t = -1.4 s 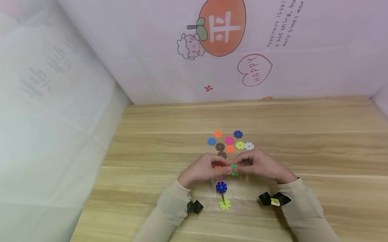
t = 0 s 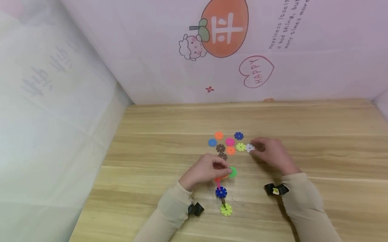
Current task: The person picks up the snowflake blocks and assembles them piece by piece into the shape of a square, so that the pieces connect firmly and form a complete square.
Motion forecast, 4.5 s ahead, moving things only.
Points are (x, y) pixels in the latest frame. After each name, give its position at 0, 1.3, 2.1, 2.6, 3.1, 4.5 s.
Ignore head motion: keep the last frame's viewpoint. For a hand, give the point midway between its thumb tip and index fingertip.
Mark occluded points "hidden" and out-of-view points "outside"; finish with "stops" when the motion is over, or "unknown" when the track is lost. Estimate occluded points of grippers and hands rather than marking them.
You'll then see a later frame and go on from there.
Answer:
white snowflake block: (250, 148) (251, 157) (242, 166) (239, 168) (236, 169) (235, 168)
right hand: (254, 147) (253, 157) (246, 169) (245, 171) (244, 173) (240, 169)

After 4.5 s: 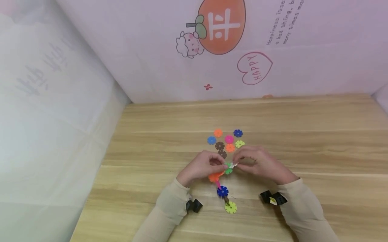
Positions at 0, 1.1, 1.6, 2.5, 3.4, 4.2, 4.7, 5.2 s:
green snowflake block: (229, 168) (228, 170) (225, 165) (222, 171) (222, 175) (222, 177) stops
white snowflake block: (233, 165) (233, 166) (232, 165) (228, 166) (228, 167) (226, 169) (225, 170) (223, 171)
yellow snowflake block: (239, 144) (240, 144) (241, 145) (239, 152) (233, 159) (230, 162) stops
right hand: (239, 166) (244, 144) (244, 146) (244, 154) (238, 160) (236, 163) stops

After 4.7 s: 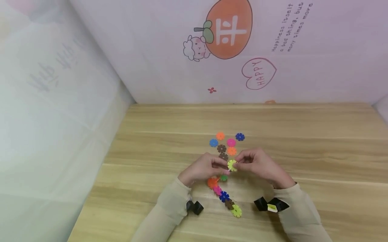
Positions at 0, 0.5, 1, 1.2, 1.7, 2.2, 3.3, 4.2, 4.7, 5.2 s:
green snowflake block: (224, 178) (224, 180) (220, 179) (219, 180) (215, 179) (211, 179) (213, 179) (212, 179) (213, 178) (216, 178)
white snowflake block: (227, 171) (226, 172) (224, 173) (222, 173) (216, 172) (212, 172) (213, 172) (213, 172) (214, 170) (217, 170)
yellow snowflake block: (232, 165) (230, 165) (228, 167) (225, 165) (218, 165) (213, 164) (214, 165) (214, 164) (215, 163) (216, 162)
left hand: (235, 171) (234, 171) (232, 167) (230, 167) (223, 165) (217, 165) (218, 166) (218, 164) stops
right hand: (238, 166) (235, 166) (233, 164) (234, 160) (232, 160) (226, 159) (229, 161) (230, 167) stops

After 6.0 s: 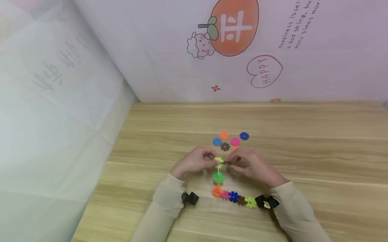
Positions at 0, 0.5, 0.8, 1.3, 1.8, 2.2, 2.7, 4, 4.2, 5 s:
yellow snowflake block: (219, 162) (218, 160) (218, 159) (216, 160) (215, 160) (215, 161) (214, 161) (215, 162) (216, 162) (213, 170)
orange snowflake block: (235, 149) (235, 149) (235, 149) (235, 149) (236, 154) (235, 155) (232, 160) (229, 160) stops
right hand: (233, 165) (242, 150) (241, 150) (239, 150) (240, 155) (239, 156) (236, 160) (234, 162) stops

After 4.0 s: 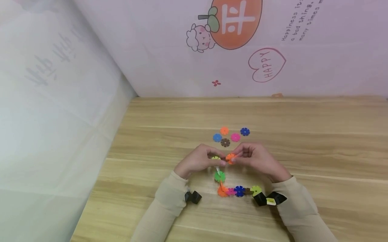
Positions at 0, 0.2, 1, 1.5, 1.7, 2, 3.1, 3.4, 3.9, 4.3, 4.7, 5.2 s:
white snowflake block: (218, 170) (218, 170) (217, 173) (215, 176) stops
yellow snowflake block: (216, 159) (216, 160) (214, 167) (213, 170) (212, 171) stops
brown snowflake block: (224, 159) (223, 159) hidden hidden hidden hidden (218, 167) stops
dark blue snowflake block: (245, 132) (245, 132) (245, 132) (245, 132) (245, 132) (245, 132) (248, 140) (247, 146) (243, 152) (236, 158) (234, 160) (233, 160)
right hand: (235, 159) (235, 159) (233, 161) (241, 148) (245, 142) (251, 133) (249, 140) (250, 146) (246, 153) (241, 160) (239, 162) (238, 162)

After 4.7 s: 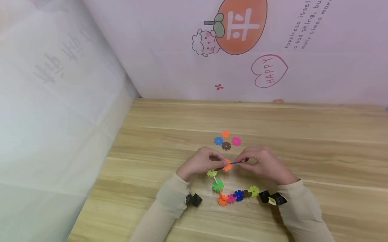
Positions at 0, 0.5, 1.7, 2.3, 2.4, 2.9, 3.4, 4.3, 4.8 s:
multicolored snowflake block chain: (239, 196) (239, 195) (232, 196) (232, 196) (233, 196) (229, 195) stops
right hand: (241, 165) (240, 165) (237, 165) (243, 171) (244, 180) (245, 194) (249, 195) (248, 186) (246, 154)

